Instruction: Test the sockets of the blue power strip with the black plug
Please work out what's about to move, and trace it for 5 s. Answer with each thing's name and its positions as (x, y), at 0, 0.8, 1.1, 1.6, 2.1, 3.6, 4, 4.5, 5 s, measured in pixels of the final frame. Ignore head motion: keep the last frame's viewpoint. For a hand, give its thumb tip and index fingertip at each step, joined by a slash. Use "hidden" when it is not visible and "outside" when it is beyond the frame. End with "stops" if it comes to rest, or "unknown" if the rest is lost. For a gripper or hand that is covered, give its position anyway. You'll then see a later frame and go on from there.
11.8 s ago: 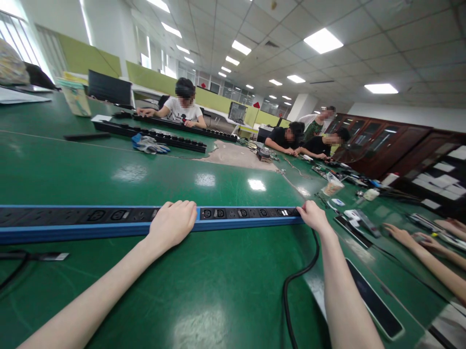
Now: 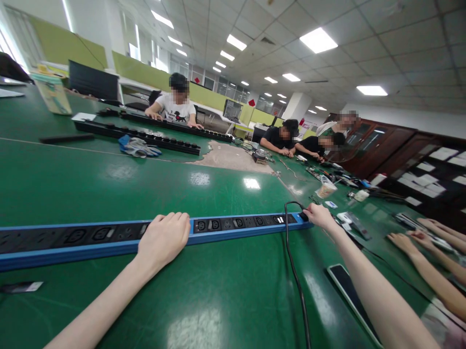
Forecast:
black plug with cord: (306, 214) (308, 215) (314, 206) (317, 210) (316, 213) (314, 212) stops
right hand: (305, 211)/(310, 212) (307, 212)/(312, 213) (314, 205)/(317, 206) (318, 209)/(320, 210) (316, 210)/(320, 213) (312, 210)/(318, 213) stops

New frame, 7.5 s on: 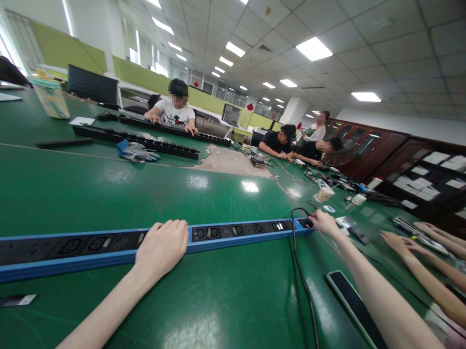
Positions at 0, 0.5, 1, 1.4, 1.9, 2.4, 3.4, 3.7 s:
black plug with cord: (310, 220) (312, 216) (315, 218) (307, 200) (192, 210) (114, 220) outside outside
left hand: (188, 230)/(186, 232) (188, 229)/(185, 233) (200, 247)/(197, 222) (199, 249)/(196, 222) (195, 251)/(191, 221) outside outside outside
right hand: (311, 217)/(315, 218) (310, 214)/(313, 216) (317, 216)/(316, 215) (311, 205)/(310, 198) (201, 220)/(208, 204) (124, 217)/(124, 209) outside outside

